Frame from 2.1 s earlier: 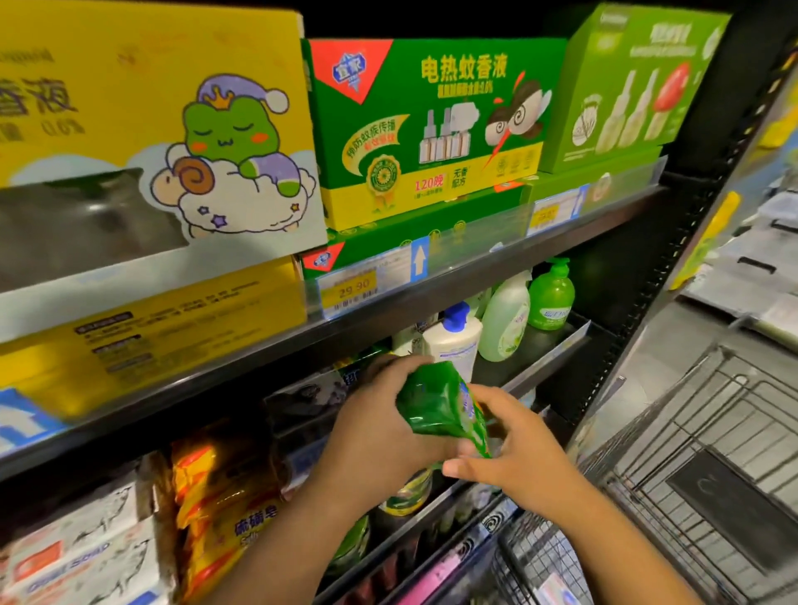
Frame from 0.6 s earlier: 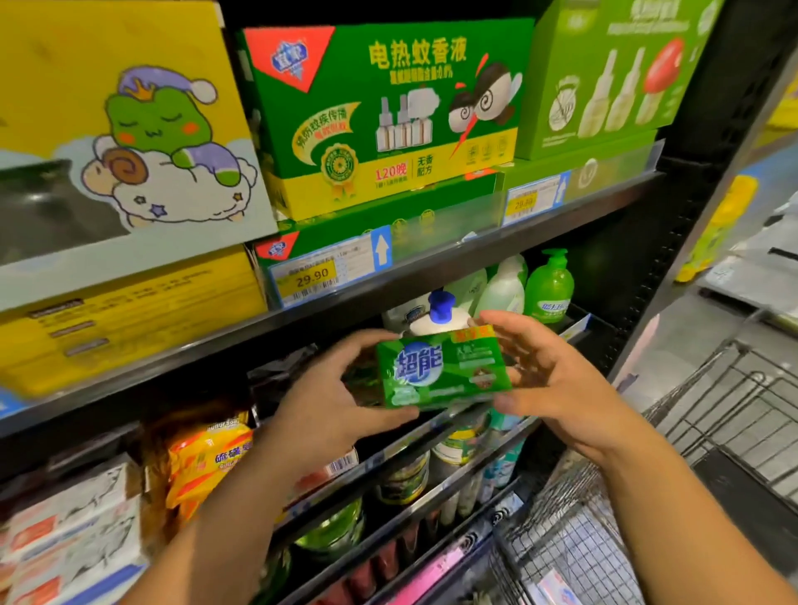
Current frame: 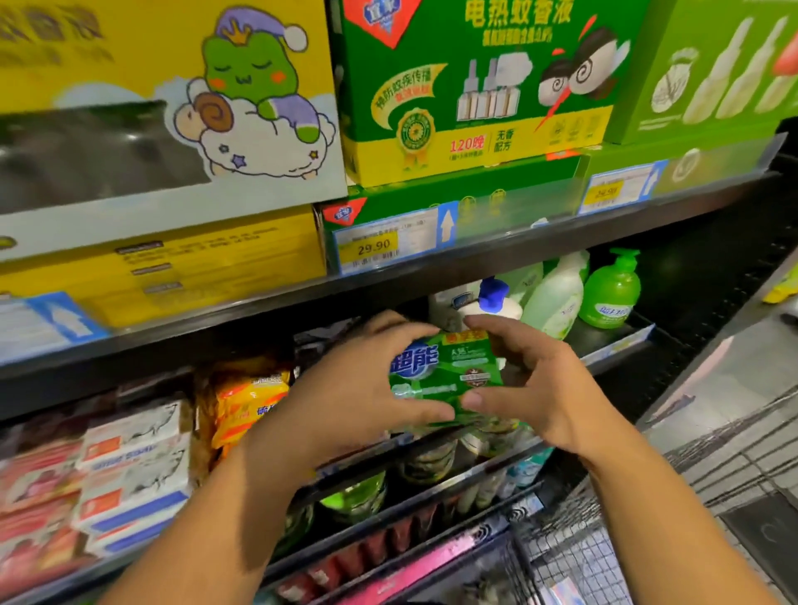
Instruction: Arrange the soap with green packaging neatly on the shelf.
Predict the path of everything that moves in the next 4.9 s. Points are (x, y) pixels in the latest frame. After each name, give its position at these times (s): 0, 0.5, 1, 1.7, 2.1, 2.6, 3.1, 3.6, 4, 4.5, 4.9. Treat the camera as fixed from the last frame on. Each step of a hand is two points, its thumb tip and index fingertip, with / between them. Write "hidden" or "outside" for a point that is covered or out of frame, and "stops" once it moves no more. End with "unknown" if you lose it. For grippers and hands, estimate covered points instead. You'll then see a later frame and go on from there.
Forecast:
green soap pack: (445, 374) (160, 437) outside outside outside outside hidden hidden hidden hidden hidden
green soap pack: (404, 360) (404, 360) (404, 360) (404, 360) (404, 360) (404, 360) (404, 360) (400, 360) (403, 369) (408, 377) (417, 370)
left hand: (456, 420)/(448, 323) (223, 454)/(206, 360) outside outside outside (51, 487)/(69, 442) (381, 406)/(361, 347) (390, 389)/(362, 353) (389, 389)/(365, 339) stops
right hand: (466, 399)/(466, 324) (229, 413)/(234, 361) outside outside outside (149, 436)/(177, 416) (427, 394)/(419, 356) (413, 384)/(412, 373) (417, 391)/(421, 361) (404, 409)/(433, 364) (424, 405)/(443, 345)

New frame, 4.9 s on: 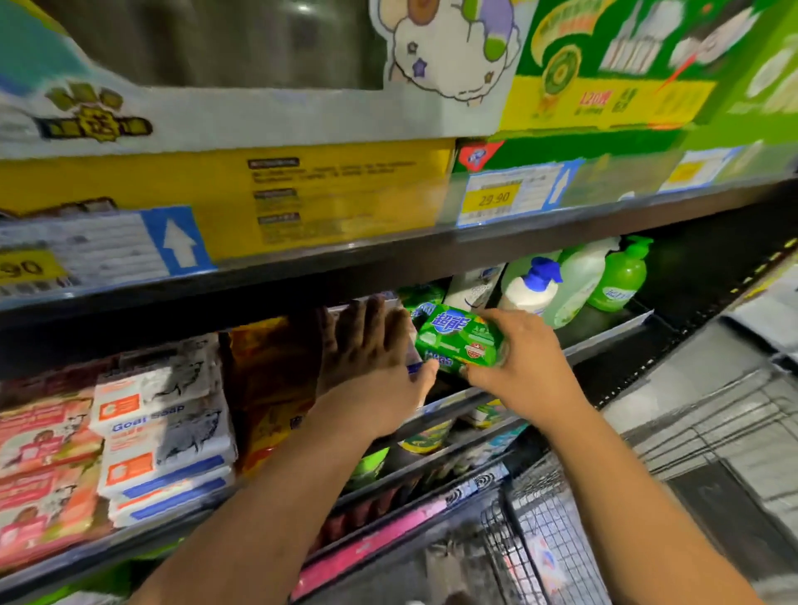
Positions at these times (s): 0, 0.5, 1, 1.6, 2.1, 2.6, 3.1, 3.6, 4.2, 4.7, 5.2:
green soap pack: (458, 339) (528, 391) (547, 386) (527, 371) (528, 376) (512, 369) (543, 380) (567, 351) (541, 396) (566, 377) (484, 355)
left hand: (432, 356)/(401, 304) (471, 431)/(492, 326) (539, 383)/(528, 326) (519, 386)/(495, 334) (509, 432)/(504, 298) (524, 429)/(510, 326) (530, 420)/(529, 329) (513, 409)/(517, 316) (514, 338)/(517, 370) (515, 397)/(550, 346) (484, 417)/(473, 306)
right hand: (465, 374)/(479, 316) (556, 386)/(526, 377) (571, 381)/(545, 367) (552, 390)/(515, 356) (567, 359)/(506, 359) (494, 432)/(524, 363) (535, 443)/(554, 371) (597, 399)/(626, 290) (556, 356)/(559, 435) (616, 428)/(555, 332) (503, 419)/(486, 323)

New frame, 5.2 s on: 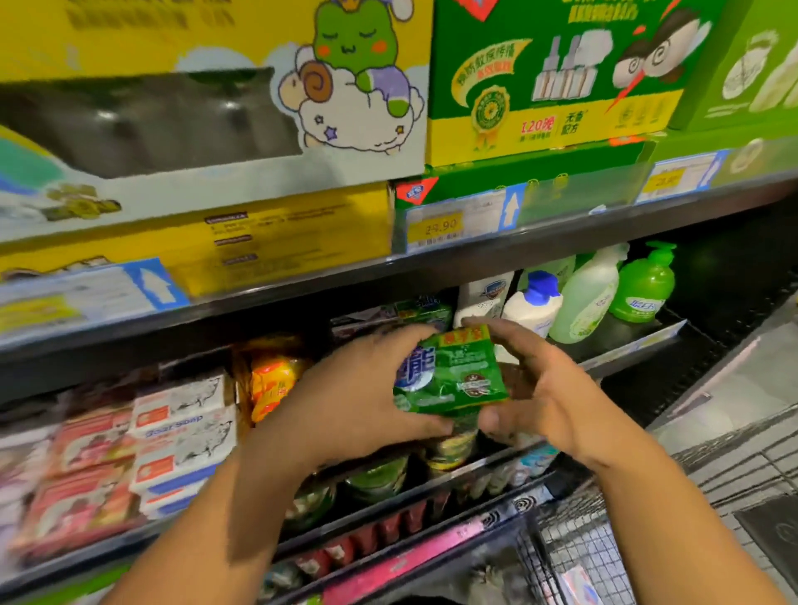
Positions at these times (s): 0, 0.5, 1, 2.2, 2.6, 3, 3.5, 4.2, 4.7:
green soap pack: (449, 372) outside outside outside outside outside hidden hidden hidden
green soap pack: (421, 312) (421, 312) (421, 312) (421, 312) (421, 312) (421, 312) (421, 312) (417, 321) (424, 337)
left hand: (455, 431)/(449, 324) (69, 516)/(13, 456) outside outside outside (178, 408)/(191, 391) (411, 353)/(392, 320) (409, 346)/(397, 315) (418, 347)/(415, 317)
right hand: (478, 433)/(465, 340) (161, 439)/(164, 409) outside outside outside (239, 384)/(256, 367) (464, 359)/(455, 350) (431, 352)/(433, 318) (433, 344)/(434, 308)

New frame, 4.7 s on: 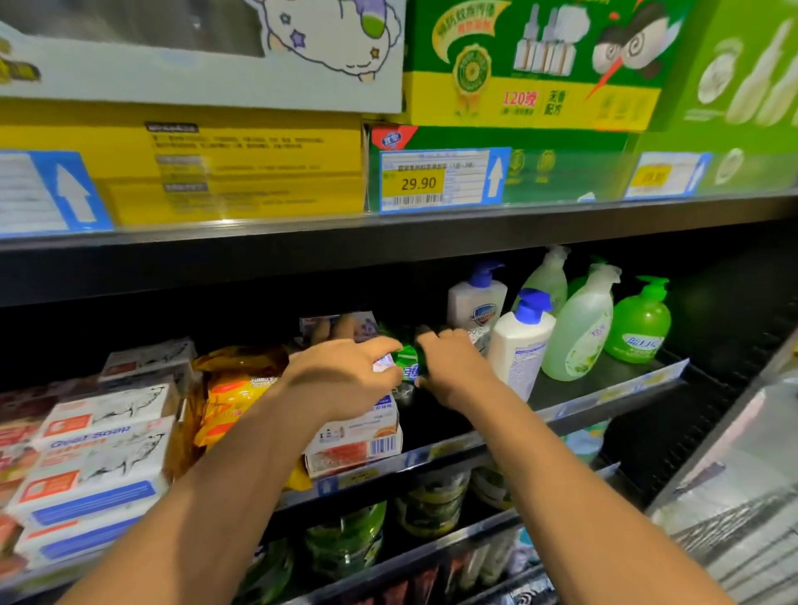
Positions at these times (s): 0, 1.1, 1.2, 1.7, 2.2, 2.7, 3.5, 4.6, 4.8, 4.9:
green soap pack: (407, 362) (389, 353) (392, 355) (392, 360) (427, 358) (492, 398) (594, 411) (560, 409) (581, 412) (579, 407)
left hand: (398, 361)/(397, 332) (360, 341)/(334, 362) (357, 340)/(337, 345) (380, 347)/(374, 319) (363, 360)/(352, 369) (408, 416)/(477, 342) (554, 492)/(540, 331) (594, 470)/(600, 335) (549, 457)/(540, 346) (547, 472)/(536, 361)
right hand: (417, 372)/(420, 333) (386, 375)/(409, 354) (388, 374)/(411, 352) (377, 382)/(410, 361) (426, 396)/(454, 345) (506, 405)/(528, 371) (632, 388)/(590, 385) (531, 492)/(536, 406) (585, 478)/(605, 368) (599, 465)/(626, 351)

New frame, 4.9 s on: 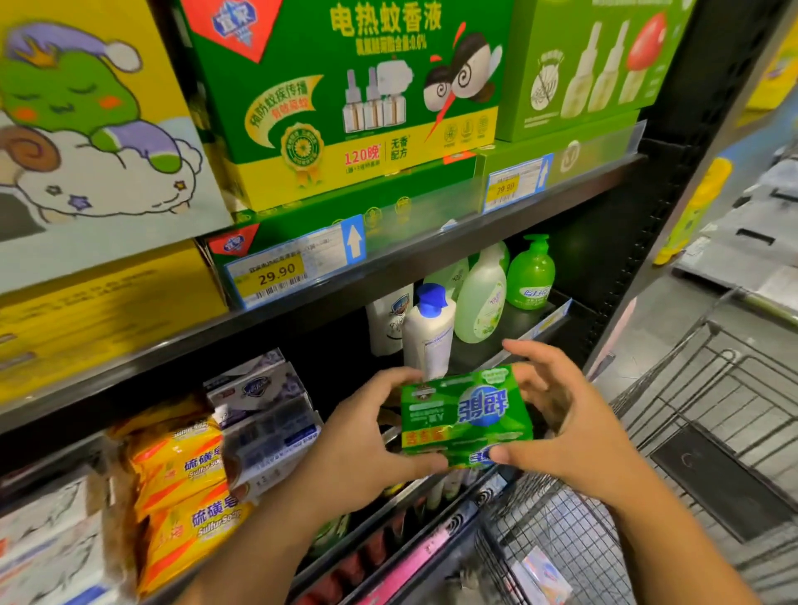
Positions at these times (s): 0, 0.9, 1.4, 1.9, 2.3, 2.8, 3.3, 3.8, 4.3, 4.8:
green soap pack: (465, 415) (464, 426) (427, 397) (350, 376) (334, 386) (326, 368) (317, 360) hidden hidden hidden
left hand: (449, 470)/(431, 377) (448, 443)/(422, 377) (406, 372)/(385, 357) (294, 358)/(286, 347) (302, 390)/(280, 349) (303, 390)/(280, 350) (300, 393)/(286, 368) (221, 421)/(221, 413) outside outside
right hand: (486, 455)/(501, 350) (494, 439)/(483, 388) (445, 433)/(443, 349) (356, 399)/(352, 328) (346, 383)/(337, 342) (330, 384)/(331, 358) (309, 374)/(329, 358) (274, 370)/(307, 386) outside outside

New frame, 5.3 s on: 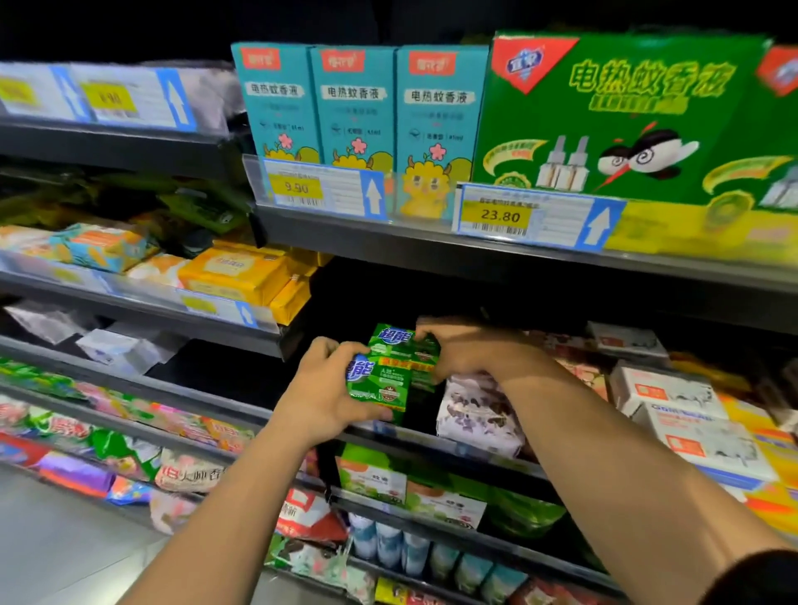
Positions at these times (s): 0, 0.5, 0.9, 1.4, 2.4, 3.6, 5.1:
green soap pack: (377, 384) (371, 366) (400, 351) (584, 347) outside outside outside
green soap pack: (404, 349) (402, 321) (473, 311) (792, 388) outside outside outside
left hand: (389, 416)/(367, 350) (393, 395)/(349, 328) (439, 376)/(390, 336) (664, 396)/(573, 320) outside outside outside
right hand: (434, 379)/(416, 342) (417, 348)/(416, 290) (480, 340)/(488, 316) (789, 426)/outside outside outside outside

